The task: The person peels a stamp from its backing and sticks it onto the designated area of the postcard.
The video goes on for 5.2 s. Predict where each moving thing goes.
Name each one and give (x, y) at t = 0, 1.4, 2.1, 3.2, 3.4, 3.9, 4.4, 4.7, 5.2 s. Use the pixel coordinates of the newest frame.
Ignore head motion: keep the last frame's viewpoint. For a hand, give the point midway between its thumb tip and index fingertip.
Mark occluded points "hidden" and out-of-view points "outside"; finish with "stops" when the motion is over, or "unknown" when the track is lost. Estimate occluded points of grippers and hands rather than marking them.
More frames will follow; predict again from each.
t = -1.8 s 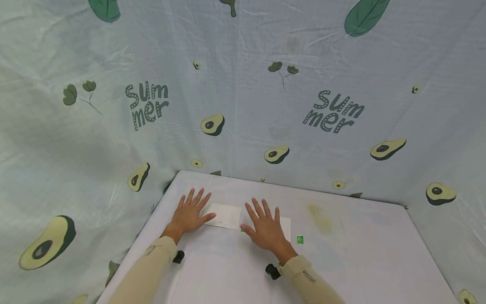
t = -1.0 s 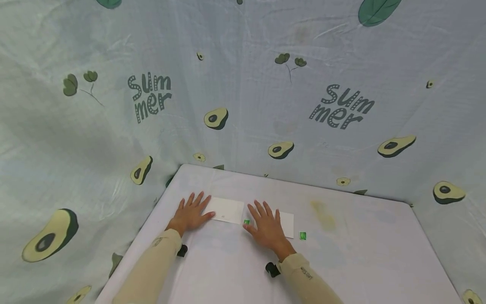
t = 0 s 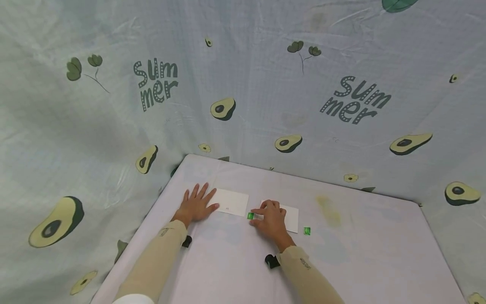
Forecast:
small green stamp: (251, 216) (252, 214) (258, 207) (259, 196) stops
right hand: (247, 216) (249, 213) (253, 205) (256, 196) (255, 195) (255, 194) (256, 193) stops

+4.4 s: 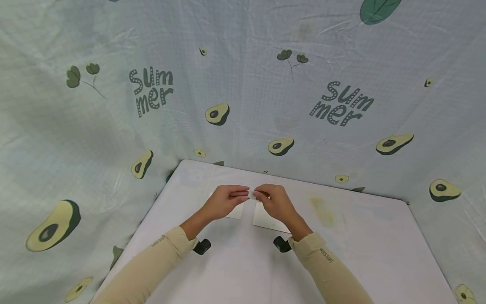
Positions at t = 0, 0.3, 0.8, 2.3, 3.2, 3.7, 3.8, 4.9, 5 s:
small green stamp: (252, 195) (253, 194) (254, 194) (255, 192) (259, 191) (256, 190) (254, 188) (244, 186) (243, 187)
left hand: (245, 194) (247, 195) (250, 195) (251, 192) (254, 190) (251, 190) (249, 188) (240, 186) (238, 186)
right hand: (250, 194) (251, 194) (252, 192) (252, 194) (261, 187) (259, 188) (257, 189) (247, 205) (245, 207)

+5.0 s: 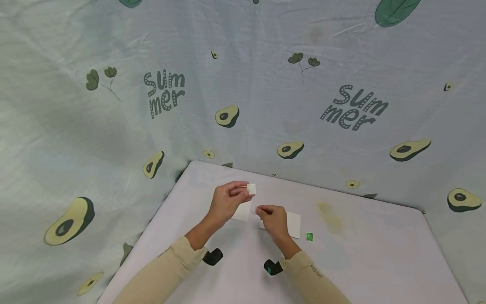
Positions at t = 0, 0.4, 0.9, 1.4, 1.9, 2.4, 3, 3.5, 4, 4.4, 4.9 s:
small green stamp: (251, 189) (250, 188) (249, 191) (248, 192) (250, 193) (251, 195) (253, 198) (253, 197) (252, 197) (255, 197) (257, 200)
small white backing paper: (255, 210) (253, 215) (252, 217) (251, 228) stops
left hand: (246, 188) (244, 186) (243, 189) (243, 190) (245, 192) (244, 194) (249, 198) (249, 200) (247, 199) (242, 196) (233, 197)
right hand: (253, 209) (250, 214) (250, 217) (249, 217) (251, 202) (250, 198) (252, 197) (252, 195) (251, 194) (254, 194) (256, 198)

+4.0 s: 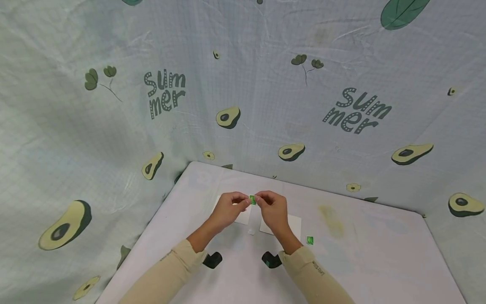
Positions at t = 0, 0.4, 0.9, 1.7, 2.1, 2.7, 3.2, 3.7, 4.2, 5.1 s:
left hand: (248, 202) (243, 199) (233, 199) (221, 203) stops

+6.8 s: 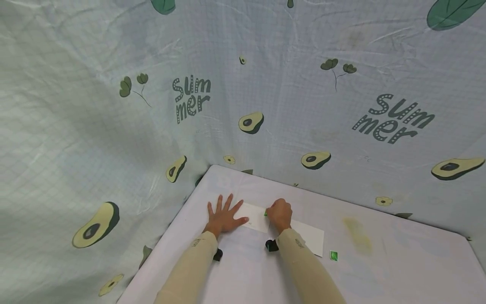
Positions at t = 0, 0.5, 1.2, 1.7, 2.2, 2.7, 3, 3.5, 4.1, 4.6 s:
right hand: (267, 211) (268, 210) (270, 209) (264, 215) (270, 216) (282, 204) (288, 201) (300, 206) (316, 214) (324, 223)

